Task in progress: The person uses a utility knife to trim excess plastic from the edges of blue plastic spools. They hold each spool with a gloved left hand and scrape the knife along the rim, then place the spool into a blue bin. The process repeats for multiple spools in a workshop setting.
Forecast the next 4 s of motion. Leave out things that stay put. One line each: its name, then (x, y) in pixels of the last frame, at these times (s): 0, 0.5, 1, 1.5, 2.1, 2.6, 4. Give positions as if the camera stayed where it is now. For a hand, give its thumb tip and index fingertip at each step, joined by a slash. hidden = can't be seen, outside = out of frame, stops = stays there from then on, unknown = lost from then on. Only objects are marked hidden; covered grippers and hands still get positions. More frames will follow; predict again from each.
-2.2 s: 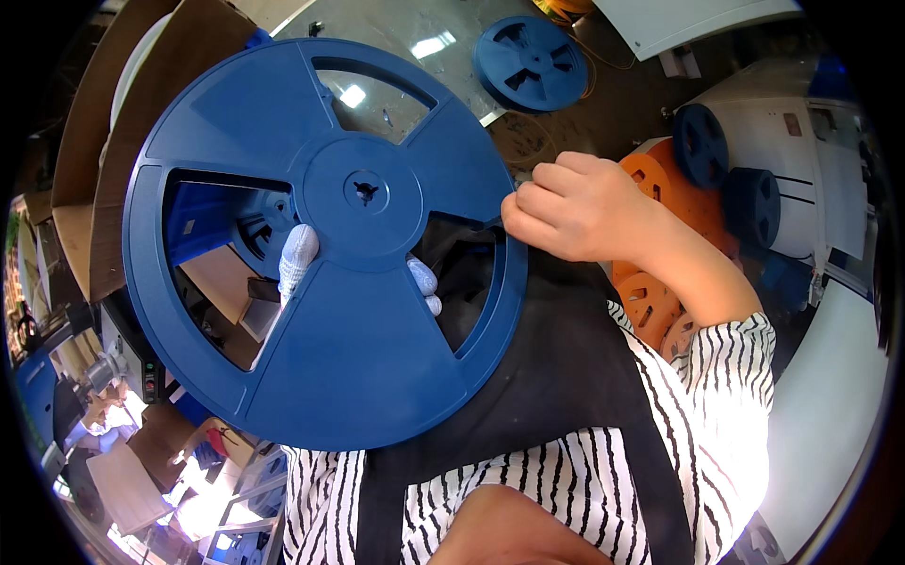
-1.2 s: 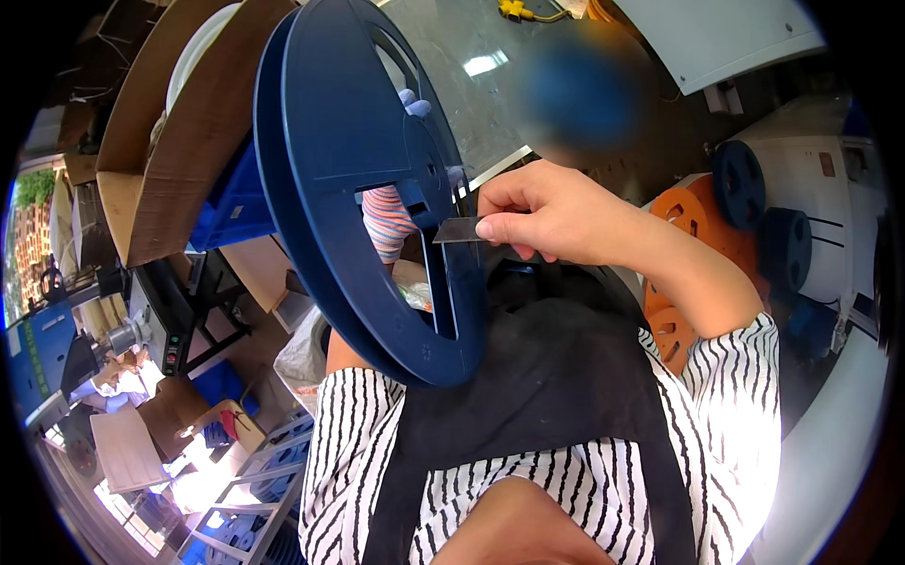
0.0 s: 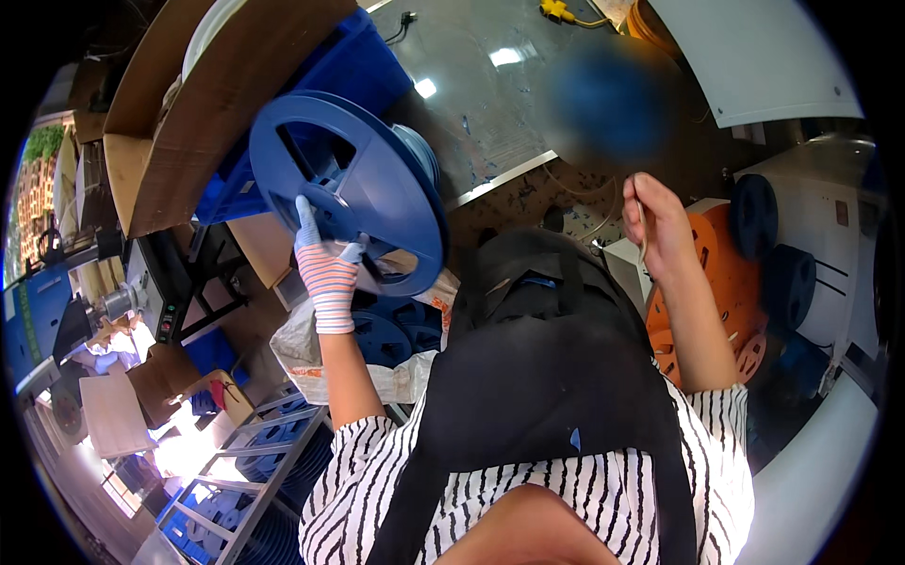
utility knife: (642, 219) (639, 225) (622, 175) (644, 171) (725, 238) (766, 213) (598, 229)
blue plastic spool: (611, 102) (611, 102) (606, 107) (623, 106) (646, 188) (558, 128) (482, 164)
left hand: (365, 230)/(310, 192) (358, 220)/(321, 196) (393, 260)/(362, 226) (462, 232)/(433, 194) (592, 164)/(644, 156) (556, 168)/(531, 93) (552, 226)/(557, 143)
right hand: (636, 174)/(627, 189) (640, 202)/(637, 211) (623, 158)/(632, 166) (640, 158)/(644, 165) (708, 226)/(716, 224) (779, 188)/(760, 178) (606, 235)/(609, 236)

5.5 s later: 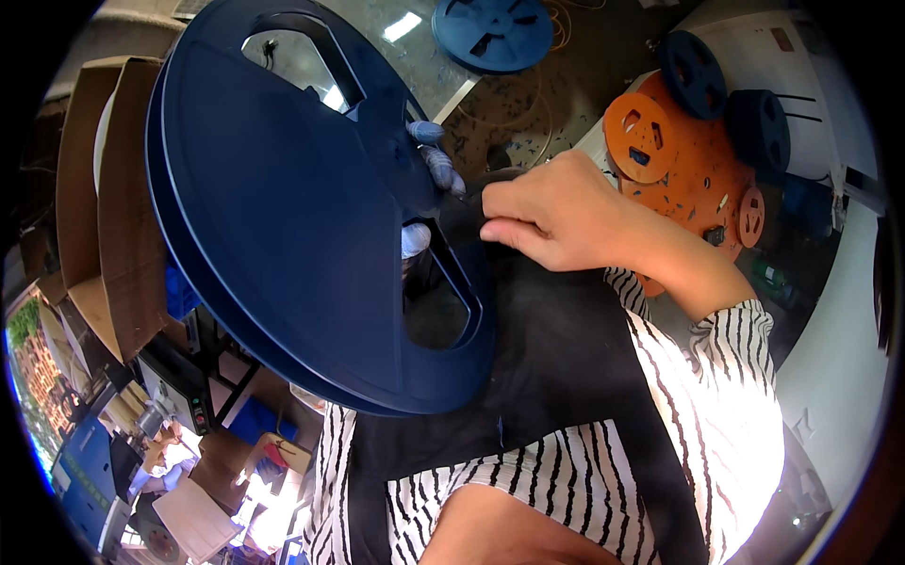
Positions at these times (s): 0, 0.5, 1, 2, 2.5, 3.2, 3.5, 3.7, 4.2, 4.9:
utility knife: (470, 229) (476, 246) (439, 217) (431, 195) (431, 189) (443, 198) (450, 219) (462, 262) (451, 229) (444, 287)
blue plastic spool: (339, 195) (334, 190) (330, 171) (333, 174) (325, 180) (326, 187) (328, 183) (326, 181) (314, 165) (309, 183)
left hand: (420, 232)/(421, 129) (418, 221)/(420, 126) (358, 202)/(414, 124) (359, 201)/(417, 140) (369, 211)/(414, 137) (384, 226)/(410, 139) (391, 216)/(401, 130) (387, 224)/(417, 134) (361, 205)/(412, 118) (357, 220)/(406, 127)
right hand: (487, 234)/(509, 221) (495, 252)/(517, 242) (477, 194)/(465, 192) (463, 165)/(462, 173) (450, 187)/(465, 177) (461, 193)/(490, 187) (469, 215)/(505, 214) (489, 257)/(513, 247) (474, 227)/(508, 222) (467, 275)/(495, 262)

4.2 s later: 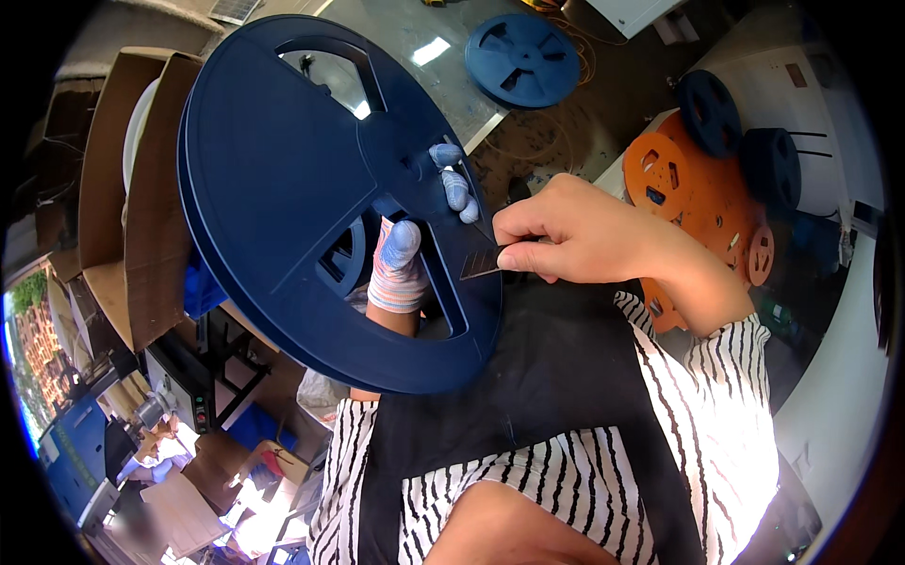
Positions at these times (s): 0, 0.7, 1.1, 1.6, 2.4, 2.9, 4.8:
utility knife: (484, 261) (474, 313) (511, 143) (476, 191) (493, 193) (439, 172) (578, 152)
blue plastic spool: (361, 191) (354, 205) (366, 183) (368, 198) (357, 195) (363, 195) (310, 253)
left hand: (407, 233)/(452, 154) (401, 247)/(445, 162) (332, 233)/(438, 186) (345, 241)/(446, 203) (334, 236)/(419, 202) (390, 171)/(372, 134) (316, 270)/(280, 266)
right hand: (505, 260)/(536, 257) (496, 304)/(521, 293) (526, 149)/(542, 144) (517, 183)/(515, 181) (525, 191)/(531, 183) (452, 174)/(472, 190) (568, 129)/(567, 140)

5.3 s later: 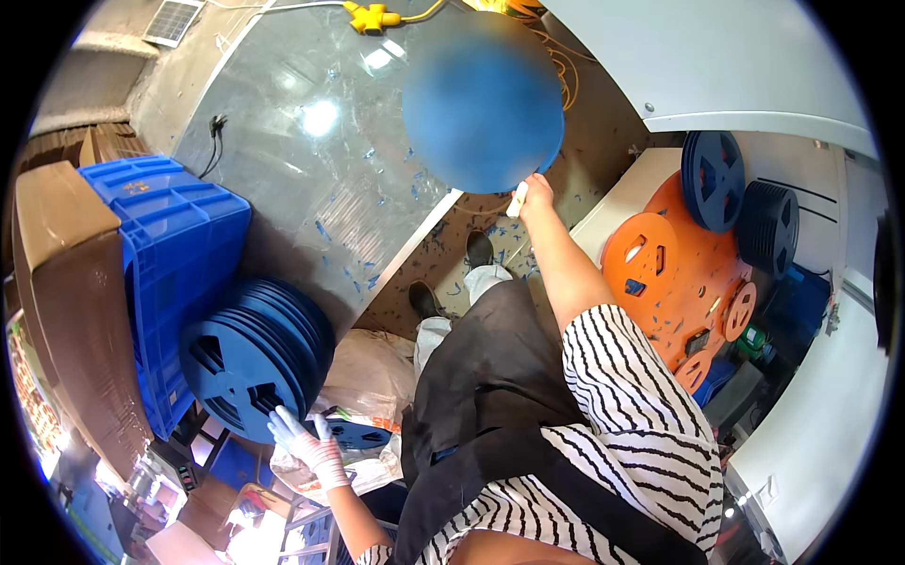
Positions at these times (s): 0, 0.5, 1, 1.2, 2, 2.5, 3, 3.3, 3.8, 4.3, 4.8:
utility knife: (519, 198) (552, 213) (461, 486) outside (342, 520) (343, 526) (381, 516) (356, 501) (371, 512) (381, 513) (405, 505)
blue plastic spool: (243, 379) (235, 453) stops
blue plastic spool: (484, 113) (496, 132) (395, 326) (285, 376) (259, 432) (267, 446) (263, 454) (276, 460) (293, 453) (295, 461) (311, 474)
left hand: (316, 415)/(276, 404) (355, 339)/(313, 314) (417, 358)/(326, 264) (321, 457)/(347, 379) (298, 534)/(298, 434) (312, 548)/(311, 446) (241, 530)/(291, 518) (250, 525)/(312, 527) (263, 515)/(331, 518) (270, 524)/(342, 528) (289, 534)/(364, 532)
right hand: (527, 164)/(527, 164) (549, 198)/(545, 202) (485, 492)/(484, 492) outside (362, 527)/(375, 520) (369, 534)/(382, 530) (405, 522)/(419, 524) (390, 496)/(394, 510) (411, 503)/(409, 521) (431, 510)/(432, 525) (457, 509)/(441, 511)

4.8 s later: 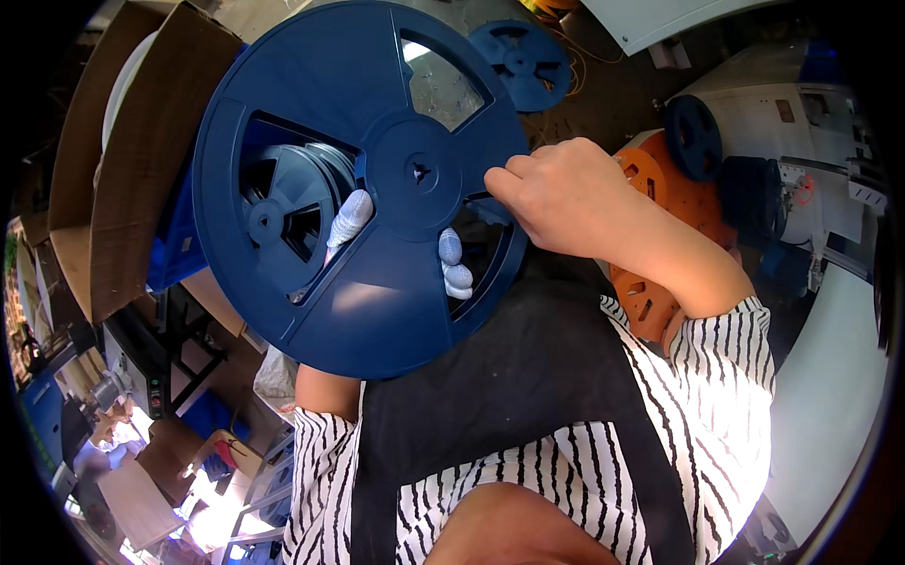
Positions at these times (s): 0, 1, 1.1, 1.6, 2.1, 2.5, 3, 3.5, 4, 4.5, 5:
utility knife: (478, 195) (483, 203) (486, 206) (498, 217) (498, 223) (503, 220) (497, 220) (495, 215) (486, 210) (512, 122) (443, 198)
blue plastic spool: (382, 181) (386, 180) (387, 183) (391, 187) (384, 187) (384, 183) (379, 186) (385, 186) (394, 187) (349, 150) (362, 169)
left hand: (353, 191)/(445, 186) (359, 206)/(455, 196) (361, 208)/(456, 197) (365, 210)/(459, 199) (362, 217)/(457, 203) (371, 222)/(463, 206) (374, 227)/(467, 208) (374, 224)/(466, 202) (369, 230)/(460, 202) (330, 207)/(414, 159) (416, 178)/(363, 90)
right hand: (525, 200)/(514, 188) (525, 206)/(524, 203) (528, 209)/(524, 206) (542, 223)/(535, 214) (541, 231)/(534, 220) (540, 220)/(533, 212) (536, 221)/(529, 213) (531, 213)/(526, 208) (525, 217)/(522, 208) (520, 138)/(528, 152) (451, 188)/(482, 211)

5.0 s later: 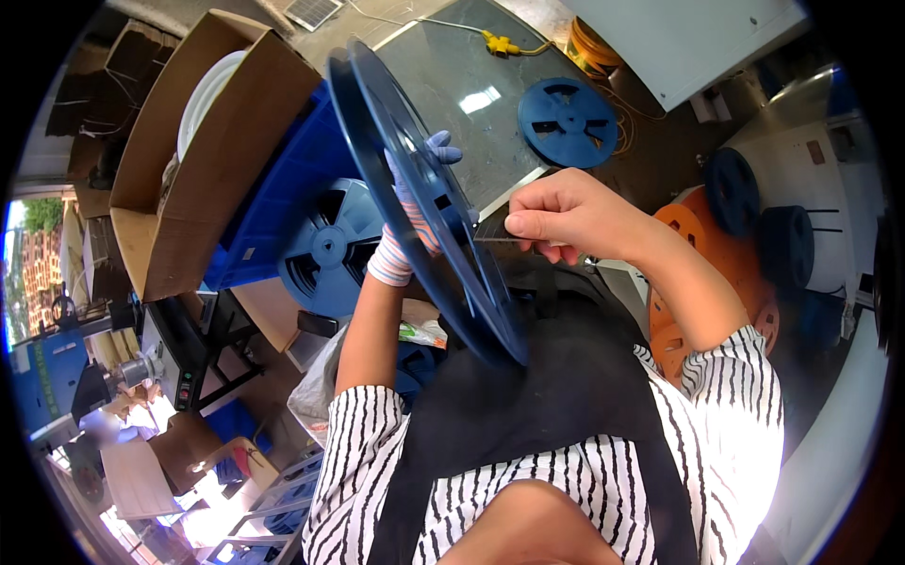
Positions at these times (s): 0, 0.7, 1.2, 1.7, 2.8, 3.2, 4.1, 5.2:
utility knife: (498, 232) (535, 299) (551, 279) (621, 236) (617, 168) (624, 156) (571, 245) (580, 284)
blue plastic spool: (427, 205) (523, 228) (559, 225) (365, 237) (333, 244) stops
blue plastic spool: (568, 123) (568, 123) (568, 123) (568, 123) (564, 130) (575, 114) (561, 172) (459, 208)
left hand: (475, 218)/(433, 135) (499, 251)/(478, 164) (506, 257)/(482, 157) (373, 276)/(315, 230) (470, 291)/(442, 261) (512, 214)/(491, 188) (560, 212)/(509, 150) (489, 224)/(489, 215)
right hand: (506, 223)/(530, 246) (558, 290)/(582, 297) (559, 277)/(568, 291) (620, 189)/(613, 208) (607, 160)/(617, 164) (604, 153)/(612, 153) (585, 253)/(577, 253) (584, 274)/(569, 280)

